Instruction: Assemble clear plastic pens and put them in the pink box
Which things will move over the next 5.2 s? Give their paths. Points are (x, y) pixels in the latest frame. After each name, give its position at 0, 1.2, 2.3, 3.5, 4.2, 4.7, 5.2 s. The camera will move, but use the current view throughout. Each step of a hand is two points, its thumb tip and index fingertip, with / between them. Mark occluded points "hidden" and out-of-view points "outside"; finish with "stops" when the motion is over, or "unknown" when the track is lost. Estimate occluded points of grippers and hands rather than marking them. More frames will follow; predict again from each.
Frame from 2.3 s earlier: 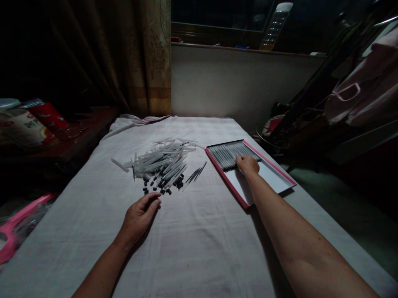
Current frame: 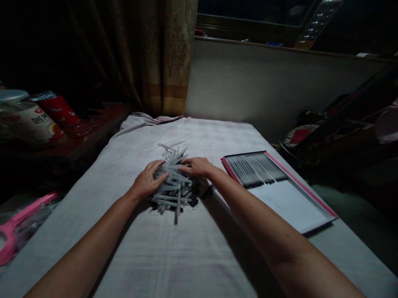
pile of clear pen parts: (172, 180) (184, 198) stops
left hand: (167, 174)/(165, 163) (161, 216)/(164, 198) (187, 246)/(195, 232) (182, 240)/(190, 226) (179, 236)/(189, 222) stops
right hand: (178, 169)/(181, 166) (232, 210)/(223, 205) (232, 215)/(233, 195) (227, 217)/(226, 203) (230, 216)/(232, 208) (230, 216)/(233, 214) (235, 210)/(236, 211)

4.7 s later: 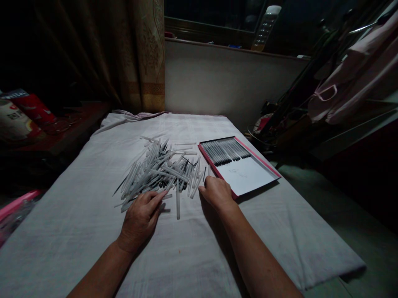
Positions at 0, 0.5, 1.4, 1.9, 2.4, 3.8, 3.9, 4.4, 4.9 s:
black ink refill: (204, 175) (203, 171) (183, 187) (181, 191) hidden hidden hidden hidden hidden
right hand: (203, 186)/(206, 185) (206, 181)/(208, 183) (201, 180)/(200, 181) (195, 185)/(192, 185) (188, 191)/(184, 188) (184, 195)/(180, 191) (184, 195)/(181, 192) (184, 195)/(178, 191) (180, 196)/(179, 192)

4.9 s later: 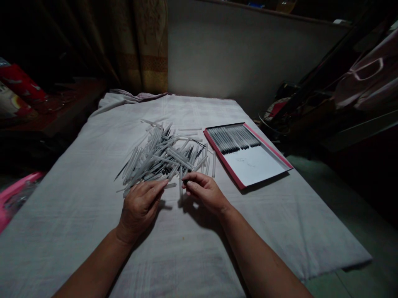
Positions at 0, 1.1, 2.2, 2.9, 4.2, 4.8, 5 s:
clear pen barrel: (163, 186) (166, 187) (168, 188) (168, 188) (169, 189) stops
small pen tip: (184, 181) (179, 184) (181, 187) (181, 187) (180, 189) hidden hidden
left hand: (159, 193)/(170, 179) (166, 195)/(171, 184) (167, 196)/(173, 185) (167, 196)/(173, 184) (168, 197)/(173, 186) (167, 194)/(169, 184) (166, 194)/(166, 188)
right hand: (184, 184)/(183, 180) (182, 187)/(176, 185) (182, 188)/(181, 190) (181, 190)/(179, 189) (180, 189)/(181, 195) (185, 184)/(188, 195) (186, 182)/(189, 194)

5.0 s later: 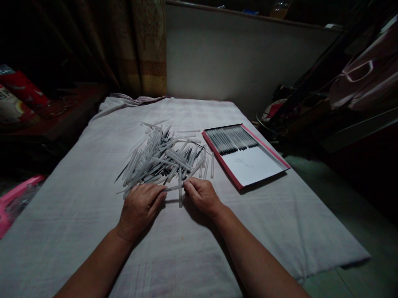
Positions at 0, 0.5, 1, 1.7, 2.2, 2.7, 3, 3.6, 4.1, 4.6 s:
clear pen barrel: (170, 189) (172, 191) (179, 179) (180, 178) (178, 176) (171, 181) (172, 179) (173, 186) (174, 188) (172, 190)
black pen end cap: hidden hidden hidden hidden (150, 175) (146, 178) (151, 178) (159, 187) hidden hidden
left hand: (165, 195)/(165, 189) (166, 193)/(167, 186) (149, 179)/(148, 175) (148, 182)/(147, 180) (150, 176)/(147, 172) (149, 177)/(146, 177) (155, 182)/(150, 178) (162, 189)/(161, 184) (164, 189)/(163, 189) (164, 191)/(162, 192)
right hand: (184, 183)/(188, 195) (177, 192)/(175, 192) (190, 182)/(188, 181) (190, 181)/(188, 180) (189, 181)/(187, 180) (185, 185)/(184, 185) (188, 184)/(184, 182) (187, 188)/(180, 187) (186, 189)/(182, 191) (184, 191)/(180, 198)

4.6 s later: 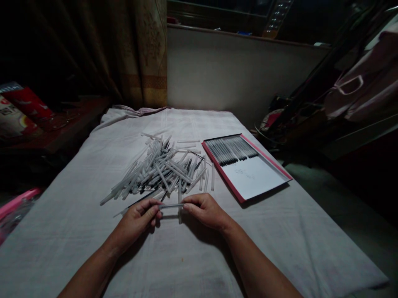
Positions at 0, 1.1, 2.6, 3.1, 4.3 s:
clear pen barrel: (172, 205) (233, 149) hidden hidden hidden
clear pen barrel: hidden (179, 172) (178, 179) (169, 189) (181, 215)
left hand: (164, 207)/(162, 207) (155, 197)/(158, 191) (155, 200)/(158, 193) (146, 195)/(147, 191) (142, 195)/(145, 188)
right hand: (184, 207)/(180, 214) (235, 152)/(233, 149) (191, 182)/(192, 183) (189, 194)/(187, 194) (194, 198)/(193, 194)

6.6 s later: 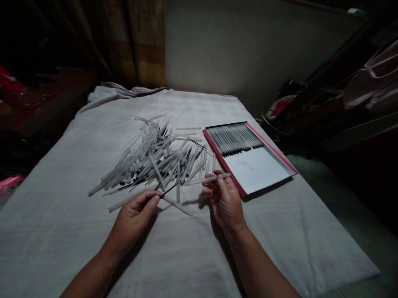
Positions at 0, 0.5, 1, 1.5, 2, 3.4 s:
clear pen barrel: (209, 179) (207, 180) (201, 185) (182, 197) (173, 199) (163, 202)
black ink refill: (169, 190) (176, 193) (175, 196) hidden hidden hidden
left hand: (163, 197)/(162, 197) (164, 201)/(165, 200) (163, 202)/(164, 203) (139, 184)/(156, 182) (169, 205)/(169, 192) (167, 210)/(174, 197)
right hand: (217, 173)/(216, 173) (215, 173)/(214, 173) (208, 177)/(207, 178) (191, 190)/(191, 190) (184, 199)/(187, 196) (186, 193)/(183, 188)

